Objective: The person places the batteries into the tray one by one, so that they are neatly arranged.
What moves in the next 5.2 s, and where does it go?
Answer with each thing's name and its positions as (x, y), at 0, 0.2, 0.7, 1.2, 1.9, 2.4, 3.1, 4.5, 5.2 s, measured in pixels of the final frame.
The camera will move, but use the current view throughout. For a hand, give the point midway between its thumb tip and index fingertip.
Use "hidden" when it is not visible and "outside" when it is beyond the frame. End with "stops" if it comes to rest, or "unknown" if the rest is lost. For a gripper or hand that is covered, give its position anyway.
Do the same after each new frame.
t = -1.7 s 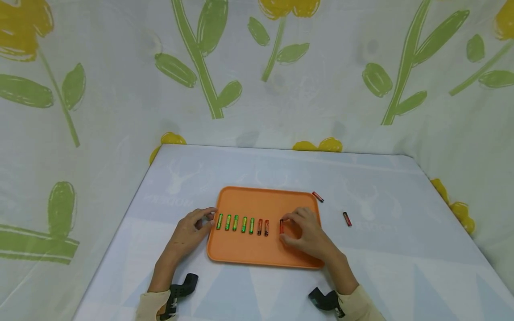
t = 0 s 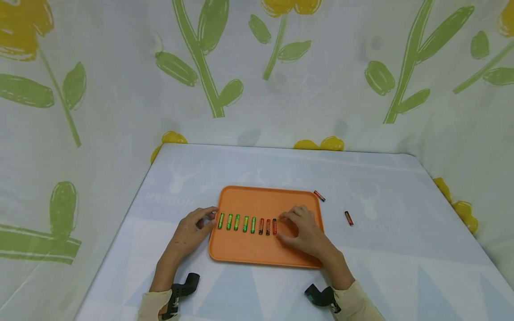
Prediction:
red and black battery: (349, 218) (349, 218) (349, 218) (349, 218) (349, 218) (349, 218) (353, 217) (342, 219) (326, 220)
right hand: (277, 229) (281, 228) (296, 224) (313, 221) (336, 219) (345, 219) (350, 219) (342, 223) (324, 224)

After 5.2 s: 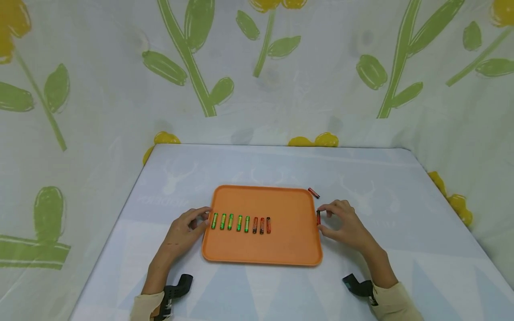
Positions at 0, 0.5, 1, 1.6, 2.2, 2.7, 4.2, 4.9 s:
red and black battery: (319, 218) (307, 221) (295, 222) (282, 224) (278, 224) stops
right hand: (318, 221) (306, 224) (292, 227) (280, 228) (275, 228) (277, 226) (318, 194) (314, 194)

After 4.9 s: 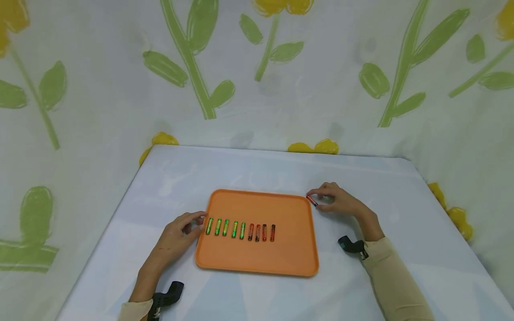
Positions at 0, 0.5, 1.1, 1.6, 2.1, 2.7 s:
red and black battery: (312, 200) (316, 203) (314, 210) (314, 216) (307, 223) (295, 228)
right hand: (312, 202) (314, 206) (313, 213) (312, 219) (305, 225) (293, 232)

